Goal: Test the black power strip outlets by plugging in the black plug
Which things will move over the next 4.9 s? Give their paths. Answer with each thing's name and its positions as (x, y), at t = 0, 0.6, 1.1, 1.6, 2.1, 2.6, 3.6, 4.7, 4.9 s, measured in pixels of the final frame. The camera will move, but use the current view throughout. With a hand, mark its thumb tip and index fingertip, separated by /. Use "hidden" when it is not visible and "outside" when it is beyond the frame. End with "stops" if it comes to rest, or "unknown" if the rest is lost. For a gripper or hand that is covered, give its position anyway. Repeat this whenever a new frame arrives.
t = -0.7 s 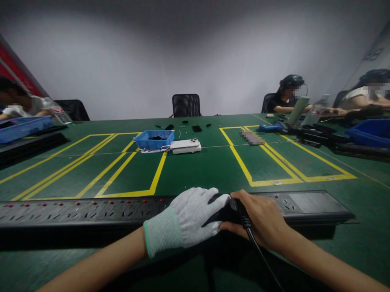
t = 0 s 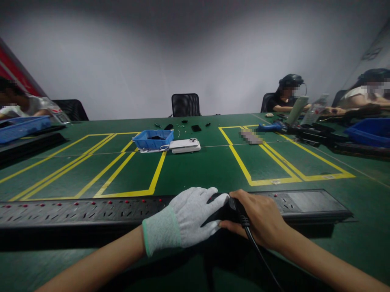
right hand: (223, 221)/(233, 202) (223, 221)/(232, 202) (226, 220)/(232, 203) (228, 220)/(232, 202) (225, 232)/(233, 202) (220, 226)/(234, 200) (222, 220)/(234, 201) (233, 217)/(232, 201) (233, 217)/(232, 201)

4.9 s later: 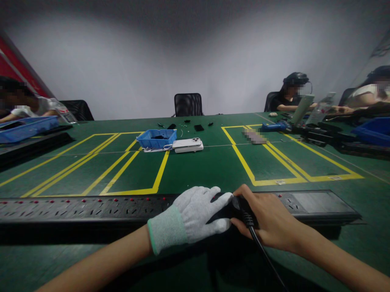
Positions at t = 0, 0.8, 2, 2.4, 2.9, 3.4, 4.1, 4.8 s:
black plug with cord: (241, 207) (240, 205) (225, 201) (218, 205) (240, 223) (248, 250) (255, 282) outside
long black power strip: (165, 209) (165, 210) (140, 214) (132, 218) (126, 252) outside outside outside
left hand: (228, 224)/(230, 195) (227, 226)/(229, 196) (207, 234)/(210, 191) (212, 237)/(210, 191) (241, 277)/(230, 206) outside/(234, 229) outside/(238, 248) outside/(227, 252)
right hand: (236, 216)/(236, 200) (235, 205)/(236, 200) (217, 201)/(220, 197) (213, 207)/(216, 199) (235, 225)/(237, 217) (243, 258)/(244, 237) (251, 290)/(249, 258) outside/(243, 272)

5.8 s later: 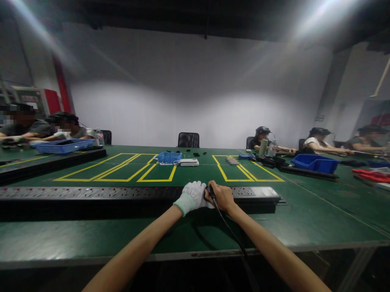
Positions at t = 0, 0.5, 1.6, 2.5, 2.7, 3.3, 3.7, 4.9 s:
black plug with cord: (211, 190) (211, 189) (225, 169) (202, 184) (200, 188) stops
long black power strip: (157, 198) (158, 197) (160, 197) (151, 195) (150, 196) (147, 197) (145, 198) (154, 198)
left hand: (212, 205)/(203, 189) (213, 204)/(205, 187) (210, 205)/(209, 184) (197, 203)/(189, 192) (196, 202)/(189, 191) (202, 204)/(196, 187) (201, 205)/(197, 185) (197, 205)/(195, 188)
right hand: (208, 190)/(210, 187) (207, 188)/(210, 186) (220, 165)/(220, 170) (196, 186)/(199, 181) (196, 189)/(199, 183) (197, 190)/(200, 186) (198, 191)/(200, 185) (202, 202)/(199, 180)

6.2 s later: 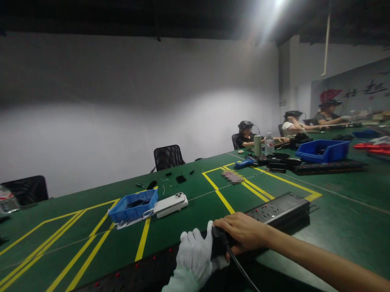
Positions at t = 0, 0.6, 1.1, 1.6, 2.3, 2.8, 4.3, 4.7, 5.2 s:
black plug with cord: (219, 235) (219, 232) (220, 230) (222, 232) (223, 233) (223, 233) (220, 231) (225, 246) (228, 257)
long black power strip: (149, 270) (159, 266) (164, 266) (169, 262) (175, 258) (175, 257) (147, 274) outside outside
left hand: (220, 253)/(208, 224) (225, 255)/(209, 221) (220, 255)/(209, 225) (219, 252)/(209, 223) (218, 248)/(208, 223) (217, 247)/(208, 223) (213, 245)/(213, 219) (229, 285)/(214, 232) (210, 270)/(208, 252)
right hand: (228, 255)/(214, 224) (226, 261)/(213, 224) (224, 259)/(212, 218) (224, 255)/(218, 222) (225, 249)/(220, 224) (225, 247)/(220, 224) (221, 248)/(220, 224) (227, 263)/(223, 234) unknown

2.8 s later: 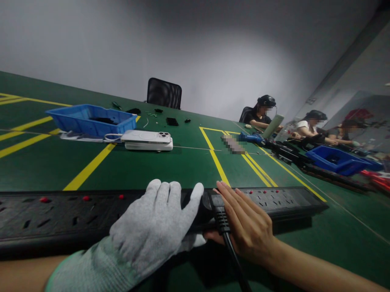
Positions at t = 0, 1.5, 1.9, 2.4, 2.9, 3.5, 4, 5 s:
black plug with cord: (216, 206) (214, 204) (220, 233) (219, 250) (219, 267) (216, 271) stops
long black power strip: (125, 215) (34, 241) outside (76, 277) outside outside outside outside
left hand: (203, 225)/(199, 186) (206, 233)/(216, 186) outside/(205, 203) (179, 249)/(183, 219) (174, 274)/(199, 222) outside/(198, 227) outside/(192, 230) outside/(195, 244)
right hand: (212, 224)/(216, 193) (209, 229)/(216, 194) (216, 262)/(222, 214) unknown

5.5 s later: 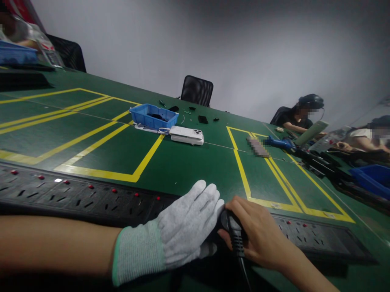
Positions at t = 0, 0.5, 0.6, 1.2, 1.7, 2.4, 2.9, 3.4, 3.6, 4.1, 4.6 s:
black plug with cord: (231, 222) (231, 223) (231, 223) (230, 222) (230, 222) (230, 222) (232, 224) (279, 178) (269, 177) (260, 202) (230, 226)
long black power strip: (148, 214) (148, 214) (148, 215) (148, 214) (148, 213) (148, 214) (148, 214) (148, 215) (147, 216) (127, 223) (122, 230)
left hand: (212, 244)/(220, 206) (214, 240)/(220, 203) (215, 240)/(220, 203) (216, 241)/(218, 204) (218, 240)/(219, 206) (217, 242)/(218, 207) (216, 241)/(220, 203) (214, 249)/(221, 203) (214, 252)/(224, 207) (198, 256)/(223, 212) (176, 259)/(212, 244)
right hand: (222, 228)/(225, 217) (222, 229)/(225, 218) (222, 229)/(225, 217) (223, 230)/(222, 203) (222, 231)/(218, 202) (223, 231)/(220, 207) (223, 232)/(222, 212) (289, 180)/(283, 170) (278, 173)/(271, 165) (259, 210)/(247, 188) (232, 237)/(225, 215)

